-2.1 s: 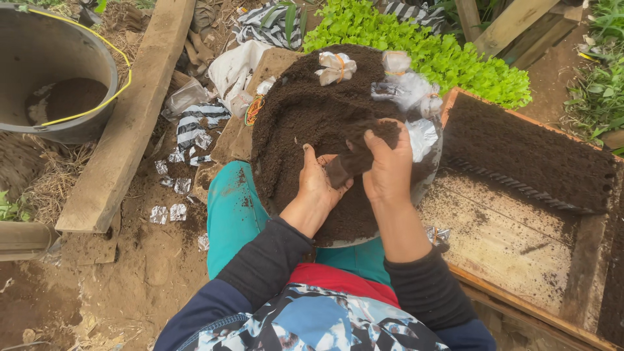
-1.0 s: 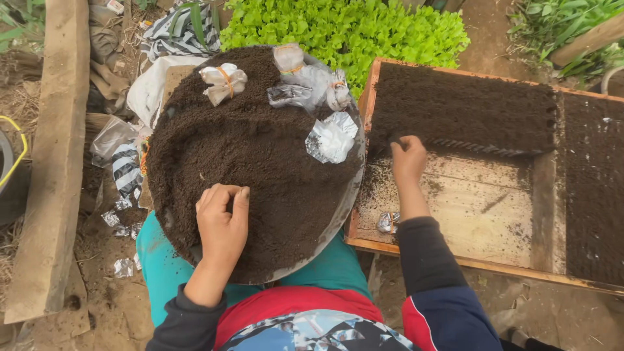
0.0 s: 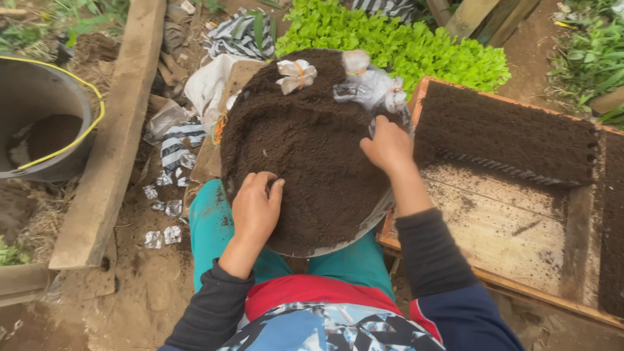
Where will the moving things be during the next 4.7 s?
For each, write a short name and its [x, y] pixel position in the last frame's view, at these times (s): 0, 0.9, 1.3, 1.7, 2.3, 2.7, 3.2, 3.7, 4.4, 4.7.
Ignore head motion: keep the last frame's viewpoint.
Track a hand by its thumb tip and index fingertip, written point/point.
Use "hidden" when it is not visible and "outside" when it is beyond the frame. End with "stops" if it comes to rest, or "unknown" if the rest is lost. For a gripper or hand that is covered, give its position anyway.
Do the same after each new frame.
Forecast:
small plastic seedling bag: hidden hidden hidden hidden hidden [333, 143] [329, 144] [329, 169] [319, 195] [316, 208]
rubber-banded bundle of plastic bags: [296, 75] [298, 73] [299, 84] [253, 93] [297, 92] [299, 97] [285, 104] stops
left hand: [281, 182]/[275, 180] [296, 103]/[285, 70] [293, 100]/[289, 82] [262, 99]/[247, 68] [292, 104]/[291, 91] [303, 109]/[294, 91] [362, 287]/[374, 282] [326, 185]/[327, 179] [319, 189]/[327, 199] [309, 203]/[313, 205]
right hand: [363, 142]/[378, 126] [350, 150]/[329, 130] [326, 45]/[318, 37] [282, 115]/[284, 120] [325, 140]/[313, 133] [371, 165]/[365, 145] [333, 143]/[353, 145] [334, 172]/[341, 173] [320, 200]/[320, 195] [321, 213]/[318, 201]

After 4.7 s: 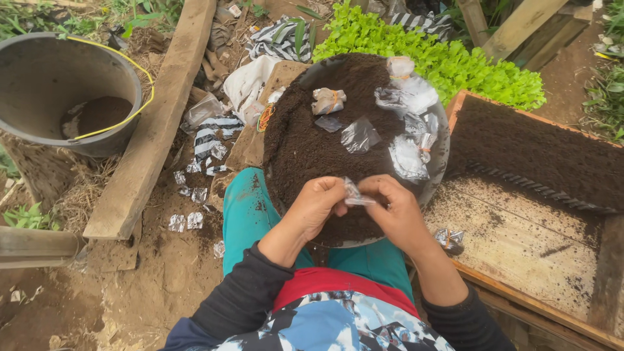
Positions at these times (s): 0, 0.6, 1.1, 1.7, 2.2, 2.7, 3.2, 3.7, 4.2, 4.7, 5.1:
small plastic seedling bag: [356, 194] [327, 173] [341, 174] [359, 164] [355, 169] [327, 157] [341, 161] [356, 155] [499, 173] hidden hidden
left hand: [349, 190]/[352, 192] [316, 156]/[324, 146] [335, 159]/[345, 156] [355, 171]/[362, 167] [347, 163]/[359, 160] [324, 117]/[327, 129] [312, 140]/[342, 148] [319, 131]/[353, 137] [349, 137]/[354, 149] [349, 151]/[351, 153] [337, 157]/[339, 161]
right hand: [363, 198]/[360, 186] [329, 171]/[327, 157] [383, 126]/[376, 126] [385, 134]/[390, 120] [361, 186]/[360, 178] [329, 175]/[335, 148] [359, 113]/[375, 106] [357, 161]/[370, 147] [489, 175]/[500, 171] [481, 162]/[480, 156] [409, 178]/[416, 174]

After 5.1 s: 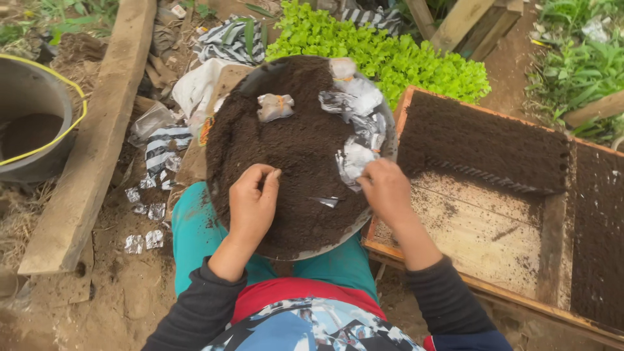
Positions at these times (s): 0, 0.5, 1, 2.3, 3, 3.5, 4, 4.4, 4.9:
small plastic seedling bag: [359, 171] [335, 188] [300, 184] [262, 153] [291, 160] [284, 159] [276, 162] [285, 165] [293, 164]
left hand: [275, 171]/[278, 176] [333, 196]/[334, 192] [299, 178]/[305, 181] [260, 151]/[263, 132] [289, 172]/[291, 155] [283, 166]/[293, 161] [272, 156]/[280, 149] [283, 165]/[294, 161] [291, 173]/[294, 179]
right hand: [358, 182]/[364, 177] [352, 185]/[352, 182] [304, 202]/[305, 187] [300, 110]/[296, 98] [306, 142]/[308, 119] [312, 178]/[308, 176] [285, 181]/[290, 170] [331, 116]/[323, 118] [306, 144]/[311, 127]

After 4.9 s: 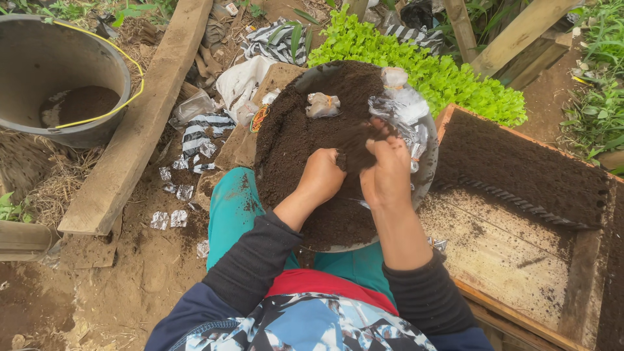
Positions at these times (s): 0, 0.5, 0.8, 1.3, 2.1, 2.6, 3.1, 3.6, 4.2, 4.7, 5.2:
small plastic seedling bag: [342, 160] [345, 163] [332, 152] [336, 160] [338, 156] [318, 160] [335, 166] [373, 163] [464, 184] hidden hidden
left hand: [340, 168]/[342, 174] [334, 169]/[344, 161] [328, 148]/[339, 142] [336, 159]/[341, 157] [337, 155]/[338, 145] [311, 125]/[318, 143] [303, 144]/[333, 151] [334, 135]/[359, 150] [344, 159]/[341, 169] [332, 164]/[333, 170] [354, 180]/[352, 173]
right hand: [365, 142]/[374, 126] [361, 180]/[359, 172] [319, 172]/[329, 151] [365, 119]/[374, 115] [352, 183]/[353, 177] [305, 175]/[307, 144] [350, 121]/[366, 112] [378, 166]/[391, 153] [459, 180]/[462, 181] [392, 193]/[387, 190] [400, 194]/[402, 188]

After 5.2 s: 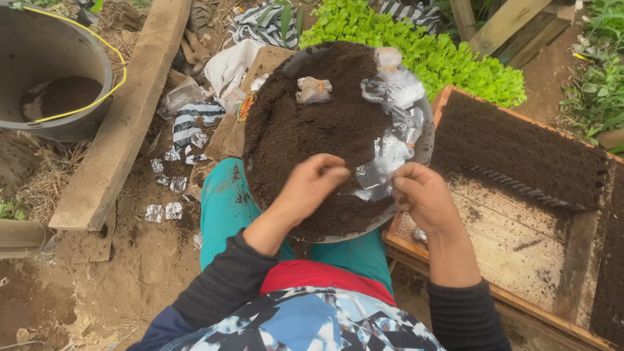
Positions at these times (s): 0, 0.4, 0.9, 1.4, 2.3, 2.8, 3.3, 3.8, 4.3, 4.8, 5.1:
small plastic seedling bag: [376, 175] [357, 192] [344, 164] [331, 168] [298, 137] [326, 150] [331, 151] [319, 153] [301, 144] [319, 154] [326, 145]
left hand: [346, 169]/[344, 162] [354, 188]/[358, 187] [341, 171]/[341, 174] [329, 162]/[339, 173] [287, 116]/[299, 113] [324, 158]/[334, 157] [326, 162]/[327, 161] [312, 126]/[321, 139] [290, 105]/[302, 128] [286, 132]/[317, 139] [289, 126]/[322, 132]
right hand: [394, 182]/[396, 176] [358, 192]/[360, 185] [351, 173]/[356, 160] [339, 181]/[343, 158] [309, 148]/[307, 131] [353, 109]/[358, 100] [352, 136]/[355, 119] [329, 168]/[324, 150] [311, 144]/[307, 126] [329, 112]/[345, 102] [322, 152]/[335, 137]

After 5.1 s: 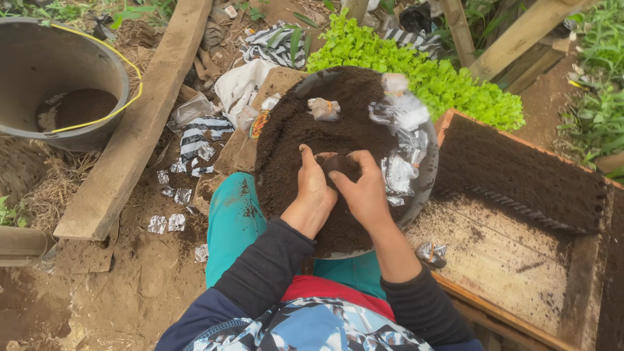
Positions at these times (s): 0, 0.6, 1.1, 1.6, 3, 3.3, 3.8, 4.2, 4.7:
small plastic seedling bag: [336, 166] [481, 196] hidden hidden hidden hidden hidden hidden hidden
small plastic seedling bag: hidden hidden hidden [400, 180] [329, 183] [335, 174] [297, 159] [299, 164] [339, 173]
left hand: [300, 147]/[332, 153] [344, 157]/[346, 172] [347, 162]/[350, 170] [329, 170]/[332, 178] [326, 167]/[333, 162] [317, 176]/[321, 162] [287, 147]/[294, 138] [294, 149]/[300, 129] [334, 179]/[340, 176]
right hand: [333, 173]/[346, 159] [473, 197]/[484, 193] [467, 180]/[469, 175] [395, 196]/[408, 198] [337, 194]/[335, 194] [351, 166]/[350, 167] [317, 200]/[305, 181] [320, 162]/[325, 145] [362, 144]/[369, 135]

